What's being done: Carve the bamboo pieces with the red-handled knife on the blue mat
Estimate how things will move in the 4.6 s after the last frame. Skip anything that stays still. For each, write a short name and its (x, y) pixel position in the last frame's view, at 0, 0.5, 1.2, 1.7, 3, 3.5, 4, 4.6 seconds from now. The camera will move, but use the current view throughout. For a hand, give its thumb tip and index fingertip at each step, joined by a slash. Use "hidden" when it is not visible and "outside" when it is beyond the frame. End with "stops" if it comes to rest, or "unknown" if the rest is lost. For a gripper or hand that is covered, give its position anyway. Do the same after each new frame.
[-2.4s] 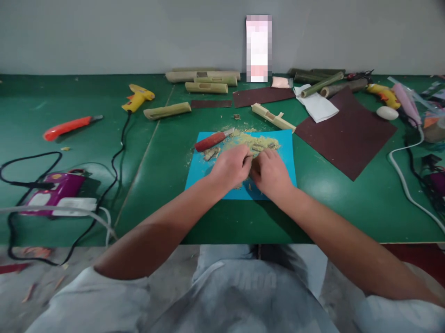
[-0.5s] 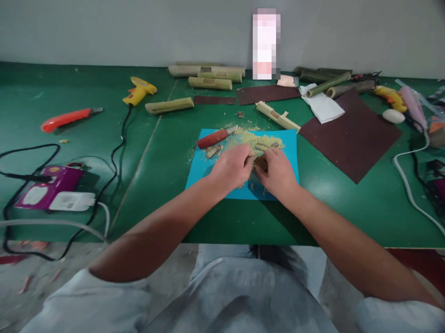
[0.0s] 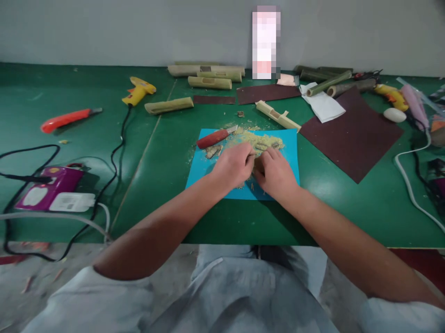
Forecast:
small thin dark blade: (248, 159) (248, 159) (247, 159) (248, 159) (239, 154) (237, 152) (230, 151) (243, 155)
left hand: (249, 157)/(247, 162) (250, 157)/(249, 162) (249, 157)/(248, 162) (250, 157)/(249, 161) (243, 154)/(242, 160) (244, 153)/(244, 158) (236, 148)/(237, 151) (247, 155)/(247, 160)

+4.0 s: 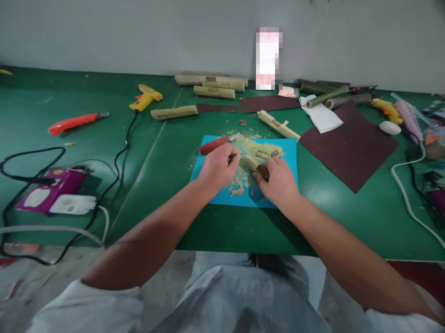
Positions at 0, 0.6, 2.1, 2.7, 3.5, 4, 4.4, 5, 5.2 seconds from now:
small thin dark blade: (232, 158) (244, 162) (239, 156) (246, 162) (245, 164) (241, 156) (245, 160) (239, 157) (238, 157)
left hand: (238, 156)/(239, 158) (249, 162)/(248, 167) (246, 155)/(246, 158) (253, 161)/(254, 159) (252, 161)/(255, 161) (248, 158)/(249, 161) (253, 160)/(254, 161) (252, 154)/(255, 154) (251, 153)/(252, 160)

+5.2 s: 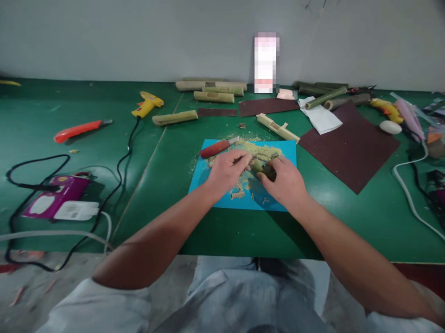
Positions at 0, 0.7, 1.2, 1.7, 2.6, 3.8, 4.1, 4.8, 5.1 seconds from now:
small thin dark blade: (238, 160) (252, 165) (250, 168) (253, 165) (259, 168) (241, 165) (245, 166) (242, 162) (247, 170)
left hand: (251, 156)/(252, 163) (259, 168)/(260, 164) (256, 167)/(254, 171) (259, 166)/(256, 163) (258, 169)/(265, 165) (248, 162)/(248, 166) (254, 165)/(252, 169) stops
right hand: (260, 173)/(265, 168) (264, 168)/(269, 175) (262, 169)/(269, 177) (264, 167)/(267, 176) (262, 167)/(263, 169) (262, 182)/(269, 183) (263, 179)/(269, 185) (262, 180)/(265, 179) (262, 181)/(265, 179)

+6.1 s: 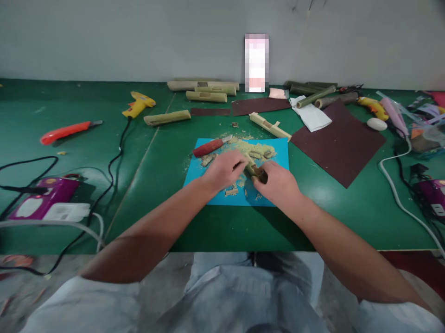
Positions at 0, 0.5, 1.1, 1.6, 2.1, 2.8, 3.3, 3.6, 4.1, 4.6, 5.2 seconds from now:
small thin dark blade: (238, 166) (236, 159) (239, 168) (236, 163) (234, 156) (237, 161) (233, 158) (242, 169) (238, 166) (238, 164) (242, 164)
left hand: (246, 161)/(247, 164) (246, 160)/(246, 165) (247, 164)/(248, 167) (245, 161)/(245, 163) (241, 155)/(241, 158) (246, 161)/(244, 166) (243, 160)/(242, 165) (246, 163)/(244, 168) stops
right hand: (256, 177)/(260, 176) (256, 177)/(260, 176) (253, 180)/(259, 176) (265, 167)/(271, 174) (255, 179)/(262, 174) (258, 181)/(264, 182) (257, 182)/(264, 183) (257, 182)/(265, 183) (256, 182)/(262, 180) stops

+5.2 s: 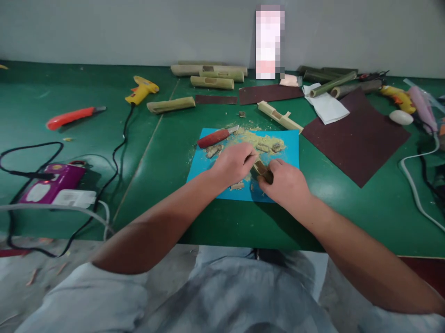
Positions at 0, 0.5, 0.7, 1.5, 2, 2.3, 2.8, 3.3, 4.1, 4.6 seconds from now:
small thin dark blade: (248, 158) (242, 163) (242, 162) (246, 157) (242, 166) (243, 166) (249, 160) (244, 162) (235, 161) (236, 161)

